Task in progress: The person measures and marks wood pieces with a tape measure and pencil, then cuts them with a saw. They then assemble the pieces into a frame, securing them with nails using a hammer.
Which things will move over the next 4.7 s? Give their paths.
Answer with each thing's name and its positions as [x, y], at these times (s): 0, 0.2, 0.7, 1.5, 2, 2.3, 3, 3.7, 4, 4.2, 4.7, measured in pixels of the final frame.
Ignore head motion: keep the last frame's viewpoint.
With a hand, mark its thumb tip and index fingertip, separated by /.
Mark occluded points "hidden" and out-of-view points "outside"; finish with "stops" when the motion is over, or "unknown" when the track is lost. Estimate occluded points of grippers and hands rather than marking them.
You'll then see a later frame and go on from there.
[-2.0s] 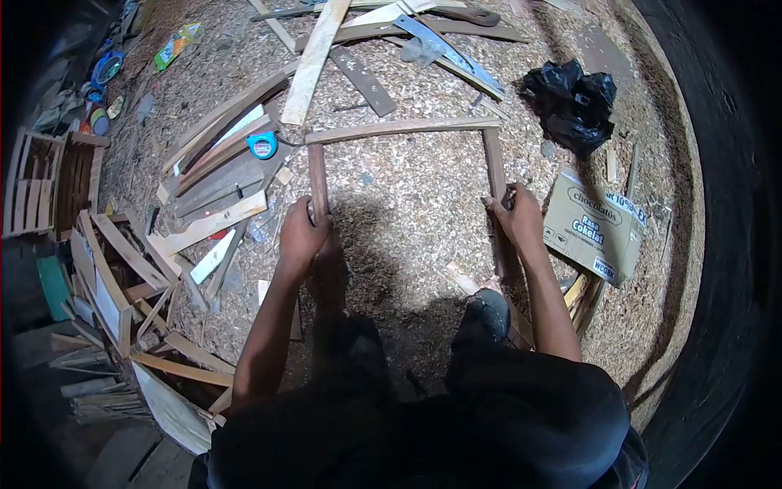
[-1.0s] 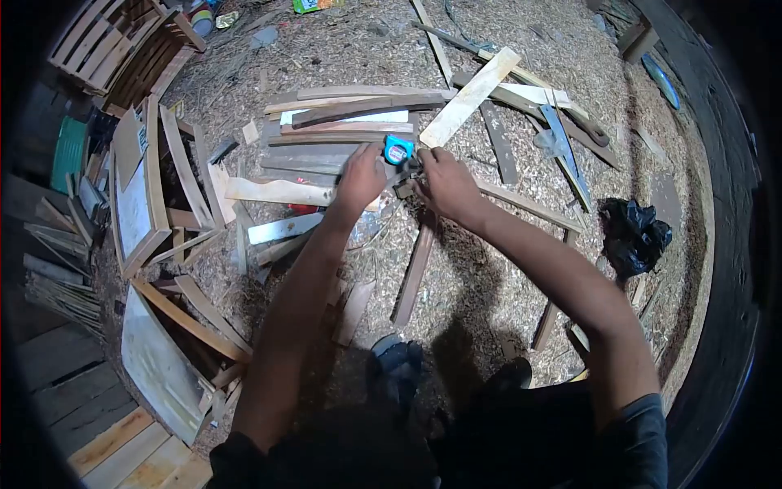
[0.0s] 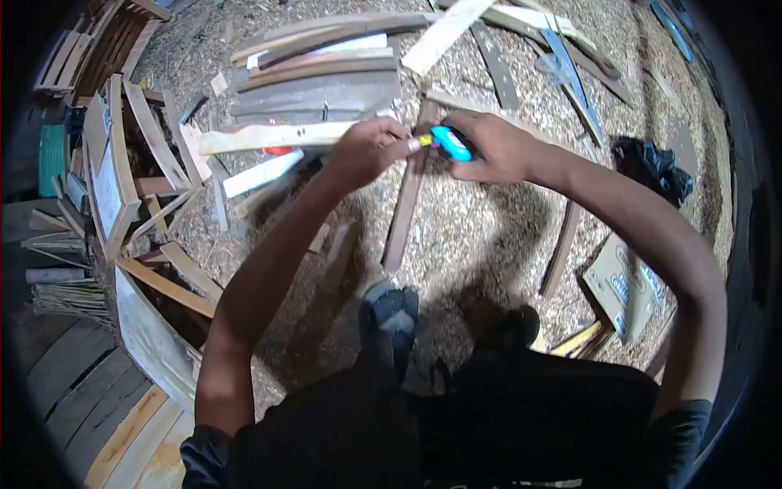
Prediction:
blue tape measure: [451, 143] [496, 226] [477, 259] [410, 234] [410, 230] [407, 228] [403, 223] stops
left hand: [412, 149]/[408, 146] [430, 224]/[425, 226] [410, 213]/[408, 215] [380, 270]/[375, 267] [390, 270]/[381, 254] [389, 269]/[381, 253] [391, 268]/[382, 255] [388, 261]/[383, 255] stops
right hand: [455, 169]/[451, 137] [499, 247]/[498, 231] [472, 267]/[468, 260] [418, 226]/[419, 221] [426, 224]/[416, 216] [426, 222]/[414, 212] [416, 213]/[407, 206] [418, 209]/[407, 198] [422, 209]/[411, 199] [419, 209]/[410, 199] [412, 210]/[409, 194]

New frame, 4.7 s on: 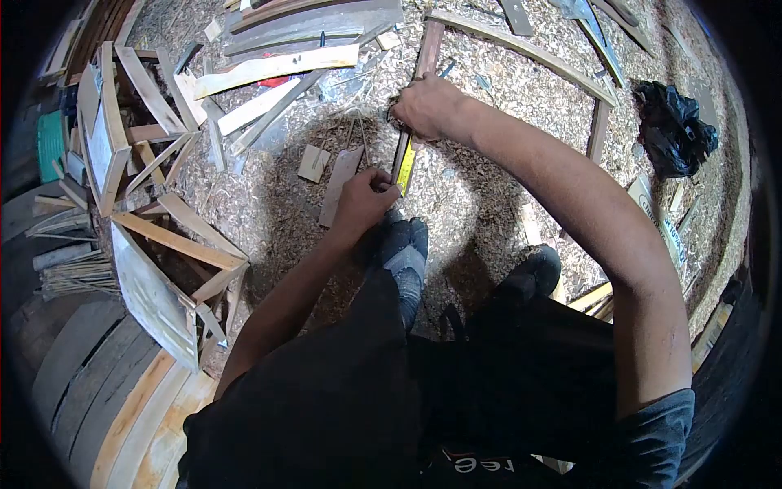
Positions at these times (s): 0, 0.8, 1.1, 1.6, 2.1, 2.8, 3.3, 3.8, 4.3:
blue tape measure: [411, 145] [412, 149] [421, 120] [397, 102] [346, 86] [366, 103] stops
left hand: [395, 189]/[388, 185] [391, 188]/[381, 181] [373, 158]/[376, 158] [383, 106]/[390, 100] [325, 111]/[325, 111] [341, 83]/[344, 71] [600, 36]/[608, 28] [686, 136]/[695, 129] [674, 123]/[671, 113]
right hand: [418, 131]/[415, 115] [423, 137]/[419, 121] [424, 128]/[426, 119] [388, 102]/[407, 109] [344, 98]/[356, 78] [402, 89]/[405, 71] [639, 120]/[651, 107] [705, 157]/[711, 159] [681, 150]/[687, 154]

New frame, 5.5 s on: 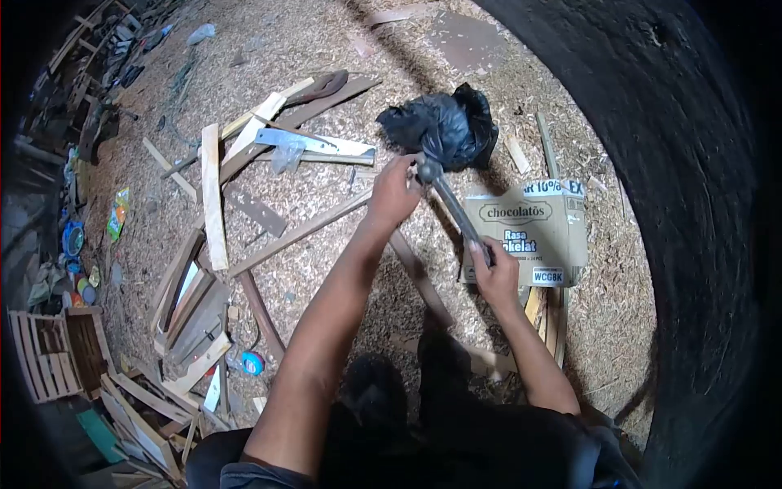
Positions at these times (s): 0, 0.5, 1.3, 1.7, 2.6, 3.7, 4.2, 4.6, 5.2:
hammer: [455, 210] [445, 229] [450, 238] stops
black plastic bag: [428, 125] [428, 125] [412, 83] [406, 78] [427, 102] [409, 101] [401, 108] stops
black plastic bag: [474, 141] [474, 141] [455, 127] [458, 126] [449, 127] stops
small metal nail: hidden hidden hidden hidden hidden hidden hidden [406, 111] [377, 149]
left hand: [417, 180]/[417, 157] [404, 212]/[409, 192] [386, 103]/[384, 101] [421, 128]/[421, 108] [407, 107]/[401, 105] [394, 135]/[388, 93] [389, 142]/[380, 106] [393, 137]/[382, 107] [363, 158]/[363, 153]
right hand: [474, 248]/[480, 240] [464, 259]/[474, 240] [438, 136]/[453, 100] [447, 154]/[457, 130] [436, 117]/[430, 109] [418, 112]/[417, 109] [410, 114]/[415, 114] [407, 107]/[404, 114] [379, 146]/[377, 148]

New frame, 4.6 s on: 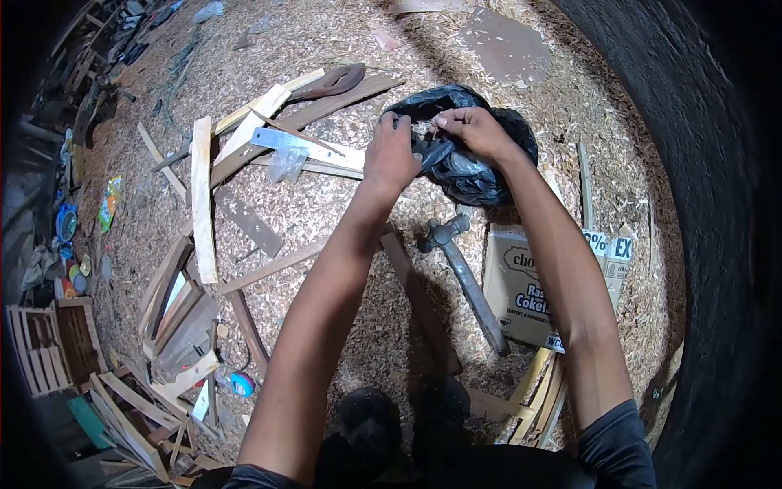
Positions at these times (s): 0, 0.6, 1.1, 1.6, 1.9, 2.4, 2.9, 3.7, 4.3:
light wooden strip: [297, 256] [297, 256] [297, 256] [283, 263] [269, 276] [262, 280] [256, 283] [315, 269] [274, 267]
small metal nail: [434, 125] [395, 172] [385, 219] hidden hidden hidden hidden hidden hidden
left hand: [414, 155]/[404, 117] [377, 179]/[377, 172] [383, 222]/[371, 214] [374, 222]/[374, 217] [375, 231]/[382, 212] [373, 255]/[383, 222] [368, 260]/[378, 226] [361, 259]/[374, 228] [367, 234]/[377, 217]
right hand: [436, 121]/[431, 128] [398, 170]/[396, 171] [389, 223]/[386, 218] [380, 216]/[387, 206] [386, 233]/[386, 214] [405, 253]/[394, 237] [397, 261]/[392, 237] [387, 255]/[383, 235] [396, 235]/[402, 211]

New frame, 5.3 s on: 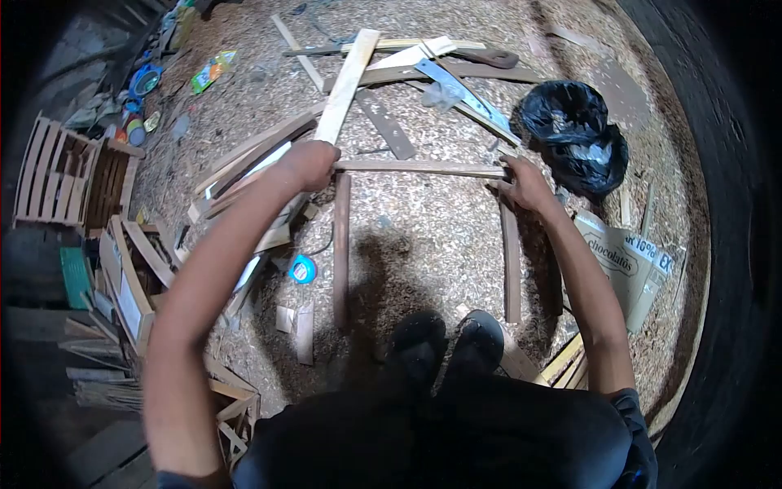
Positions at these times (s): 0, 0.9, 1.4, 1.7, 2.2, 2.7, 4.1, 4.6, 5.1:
light wooden strip: [422, 166] [422, 167] [423, 172] [422, 172] [428, 169] [428, 169] [433, 170] stops
left hand: [326, 174]/[328, 165] [332, 173]/[334, 162] [332, 172]/[335, 177] [338, 175]/[334, 178] [347, 181]/[336, 175] [345, 185]/[333, 178] [426, 176]/[427, 152] [500, 177]/[499, 164] [499, 177]/[498, 165]
right hand: [494, 183]/[503, 160] [509, 176]/[511, 161] [510, 166]/[517, 174] [508, 167]/[513, 176] [501, 187]/[514, 182] [501, 183]/[515, 179] [523, 174]/[526, 172] [525, 172]/[529, 168] [522, 172]/[521, 167]

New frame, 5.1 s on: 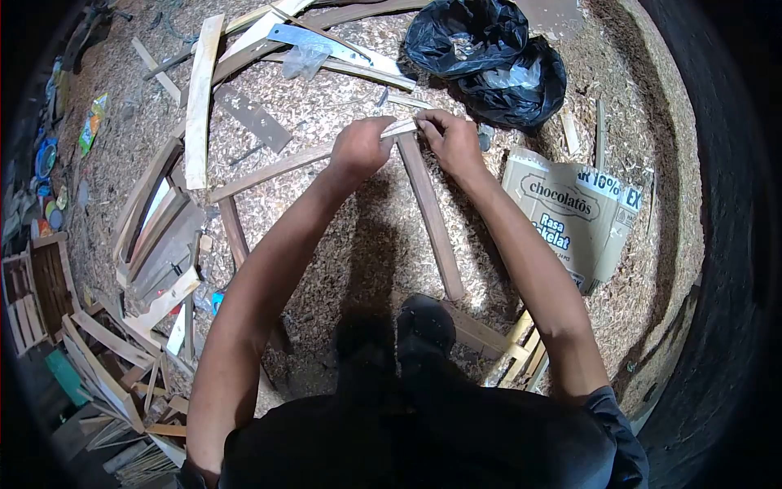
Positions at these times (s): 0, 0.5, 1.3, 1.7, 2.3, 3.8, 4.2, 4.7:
light wooden strip: [313, 155] [310, 155] [307, 156] [300, 158] [298, 160] [291, 162] [300, 158] [301, 171]
small metal nail: [417, 121] [416, 129] [411, 124] hidden hidden hidden [422, 139] [432, 131]
left hand: [394, 136]/[392, 120] [394, 136]/[392, 120] [394, 137]/[392, 121] [382, 139]/[394, 121] [386, 142]/[394, 123] [397, 90]/[391, 107] [400, 123]/[393, 123] [407, 130]/[392, 132]
right hand: [423, 123]/[421, 116] [421, 131]/[421, 126] [417, 121]/[419, 118] [404, 134]/[403, 125] [401, 139]/[398, 129] [403, 134]/[396, 124] [426, 136]/[430, 128] [434, 133]/[441, 126]

